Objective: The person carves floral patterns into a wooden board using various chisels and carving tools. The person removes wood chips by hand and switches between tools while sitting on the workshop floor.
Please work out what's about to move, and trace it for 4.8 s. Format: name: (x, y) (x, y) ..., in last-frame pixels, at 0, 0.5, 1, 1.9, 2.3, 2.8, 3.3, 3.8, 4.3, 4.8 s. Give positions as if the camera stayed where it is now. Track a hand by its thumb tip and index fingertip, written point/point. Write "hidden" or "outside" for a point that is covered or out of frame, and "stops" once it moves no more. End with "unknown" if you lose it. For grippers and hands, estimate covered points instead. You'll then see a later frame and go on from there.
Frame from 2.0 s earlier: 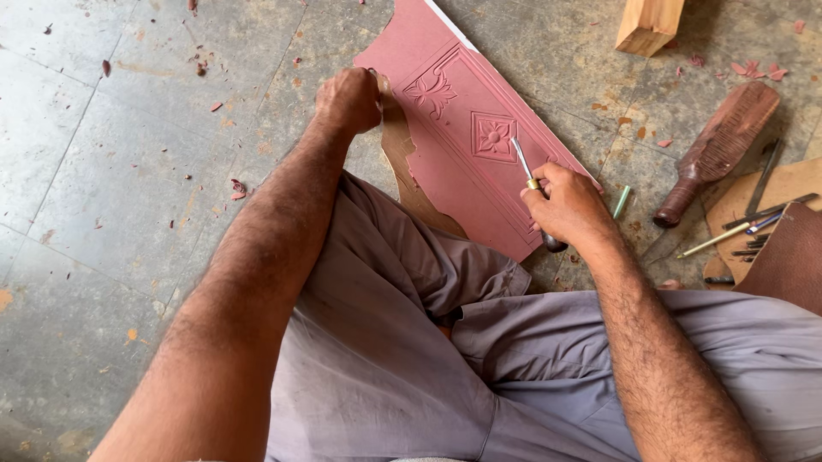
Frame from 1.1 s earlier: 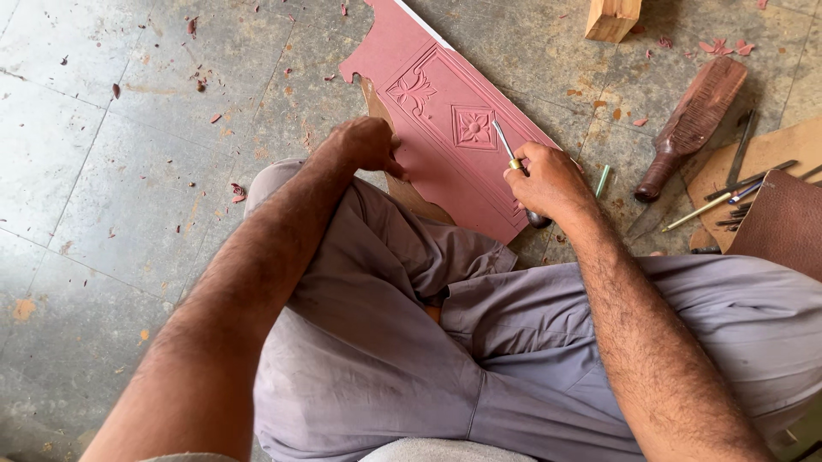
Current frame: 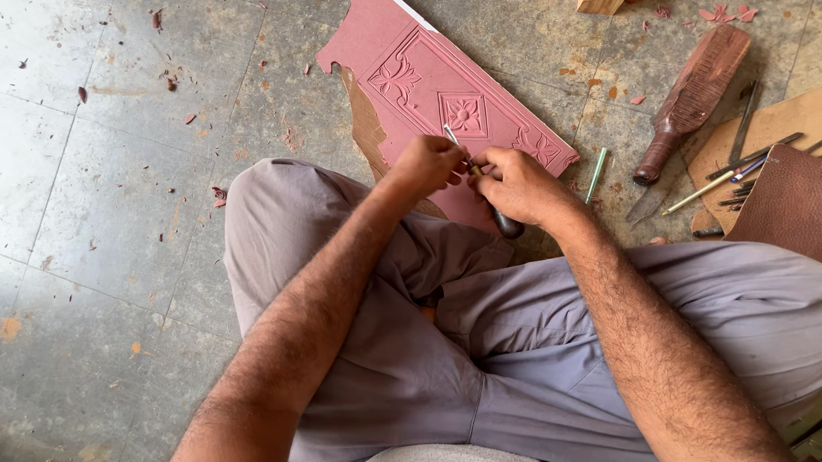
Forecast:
carving chisel with dark handle and brass ferrule: (477, 172) (475, 177) (495, 171) (507, 166) (548, 136) (543, 140) (539, 144) (537, 149) (512, 169) (498, 178)
left hand: (464, 146)/(465, 159) (443, 130)/(446, 141) (401, 111)/(404, 97) (411, 141)/(408, 137) (401, 140)/(398, 133) (470, 196)/(464, 187) (501, 228)/(499, 221) (510, 214)/(523, 191) (463, 193)/(460, 190) (486, 167)/(486, 181)
right hand: (474, 181)/(474, 172) (478, 189)/(472, 174) (489, 180)/(494, 172) (504, 174)/(507, 165) (541, 140)/(545, 129) (534, 146)/(540, 135) (531, 149)/(537, 141) (529, 154)/(535, 144) (506, 173)/(515, 162) (496, 180)/(493, 161)

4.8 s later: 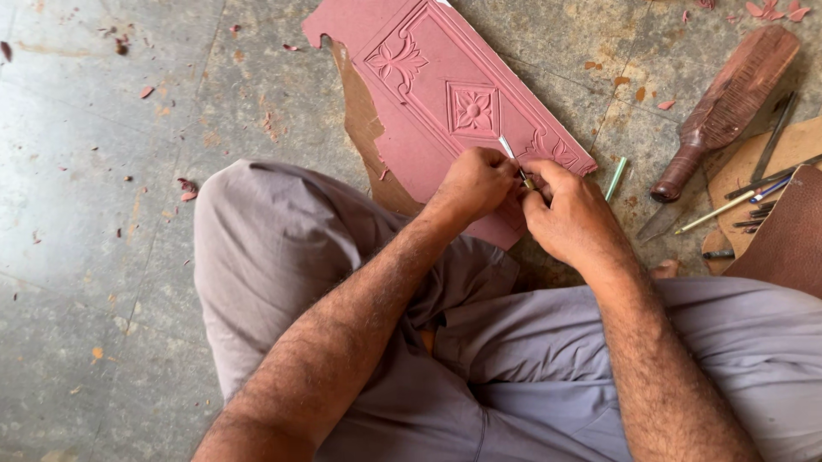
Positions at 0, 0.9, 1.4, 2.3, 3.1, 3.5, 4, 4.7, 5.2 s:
carving chisel with dark handle and brass ferrule: (529, 184) (522, 177) (519, 178) (499, 156) (519, 175) (521, 175) (522, 174) (503, 165) (521, 176)
left hand: (513, 164)/(510, 178) (507, 160)/(513, 173) (504, 163)/(509, 174) (489, 137)/(485, 148) (504, 157)/(513, 170) (504, 156)/(510, 171) (505, 152)/(509, 167) (495, 147)/(492, 154) (503, 154)/(501, 164)
right hand: (534, 194)/(528, 166) (522, 184)/(519, 157) (523, 191)/(515, 162) (511, 156)/(498, 131) (523, 182)/(514, 154) (522, 177)/(513, 154) (524, 181)/(512, 157) (502, 174)/(503, 149) (525, 187)/(515, 160)

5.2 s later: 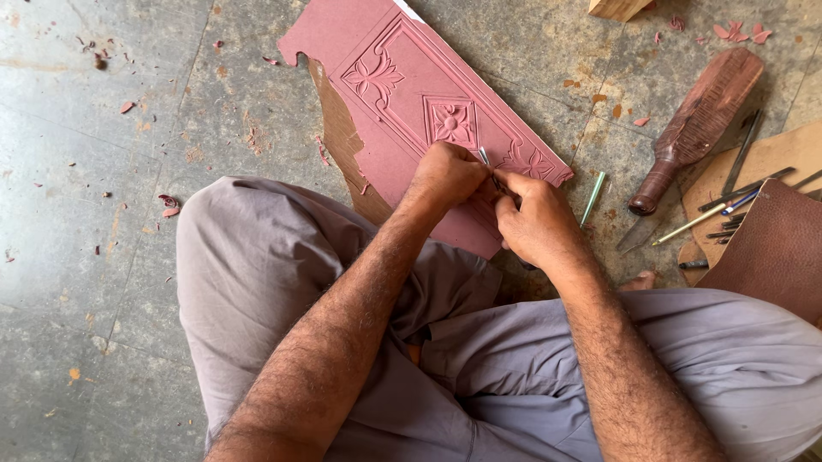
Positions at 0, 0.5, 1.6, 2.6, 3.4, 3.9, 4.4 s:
right hand: (504, 200)/(494, 174) (509, 193)/(498, 169) (505, 196)/(498, 170) (502, 190)/(496, 168) (503, 190)/(496, 171) (506, 185)/(506, 156) (504, 191)/(497, 165)

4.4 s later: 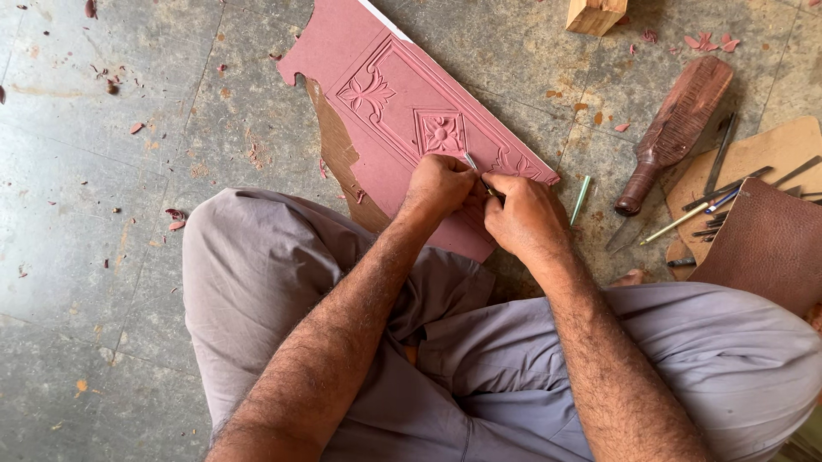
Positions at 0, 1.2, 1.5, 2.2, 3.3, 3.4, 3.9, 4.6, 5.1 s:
carving chisel with dark handle and brass ferrule: (492, 193) (479, 190) (474, 191) (478, 192) (474, 183) (472, 183) (477, 188) stops
left hand: (476, 173)/(477, 183) (467, 174)/(466, 181) (465, 175)/(465, 181) (464, 178)/(466, 183) (462, 173)/(462, 176) (461, 172)/(461, 175) (466, 177)/(465, 184) (471, 172)/(469, 181) (470, 172)/(469, 175)
right hand: (493, 198)/(486, 174) (477, 191)/(472, 175) (472, 192)/(471, 174) (475, 191)/(470, 177) (468, 183)/(465, 170) (468, 182)/(468, 168) (476, 194)/(472, 174) (478, 192)/(479, 174) (483, 193)/(476, 167)

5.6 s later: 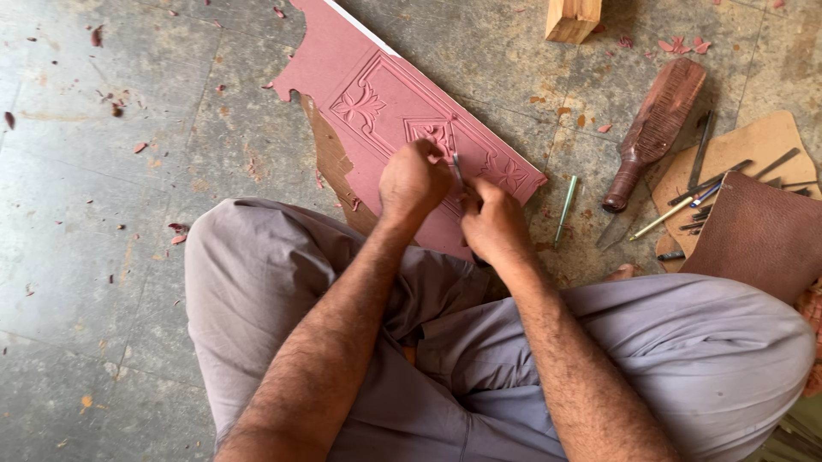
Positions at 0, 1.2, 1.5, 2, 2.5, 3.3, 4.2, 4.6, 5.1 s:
carving chisel with dark handle and brass ferrule: (464, 195) (464, 187) (464, 200) (462, 195) (464, 195) (465, 187) (484, 186) (484, 178) (467, 192)
left hand: (445, 168)/(441, 154) (454, 168)/(453, 171) (454, 185)/(454, 191) (453, 181)/(452, 183) (454, 182)/(452, 187) (455, 172)/(451, 174) (468, 187)/(463, 157) (469, 192)/(463, 149) (462, 183)/(460, 193)
right hand: (466, 202)/(462, 191) (463, 184)/(458, 168) (461, 201)/(458, 186) (459, 199)/(455, 182) (462, 199)/(460, 181) (462, 187)/(459, 171) (482, 189)/(481, 172) (483, 185)/(485, 171) (466, 193)/(467, 171)

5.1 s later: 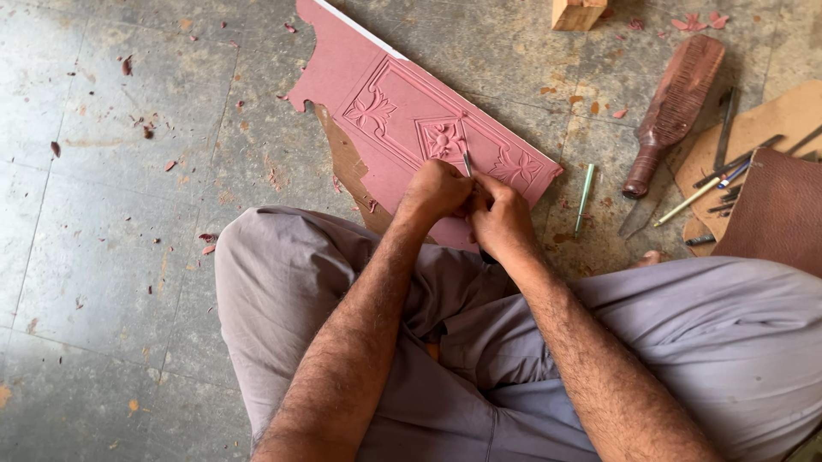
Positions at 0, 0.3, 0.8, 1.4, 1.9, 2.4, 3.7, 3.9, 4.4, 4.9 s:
left hand: (469, 182)/(467, 192) (464, 182)/(466, 190) (462, 177)/(462, 186) (451, 160)/(448, 169) (463, 180)/(458, 187) (458, 172)/(455, 179) (464, 185)/(460, 188) (466, 182)/(465, 189) (460, 168)/(460, 176) (457, 165)/(458, 171)
right hand: (472, 192)/(472, 170) (469, 192)/(464, 173) (471, 190)/(468, 175) (468, 199)/(461, 176) (467, 197)/(459, 180) (463, 189)/(461, 169) (470, 195)/(463, 178) (477, 198)/(473, 176) (465, 183)/(465, 165) (464, 181)/(466, 163)

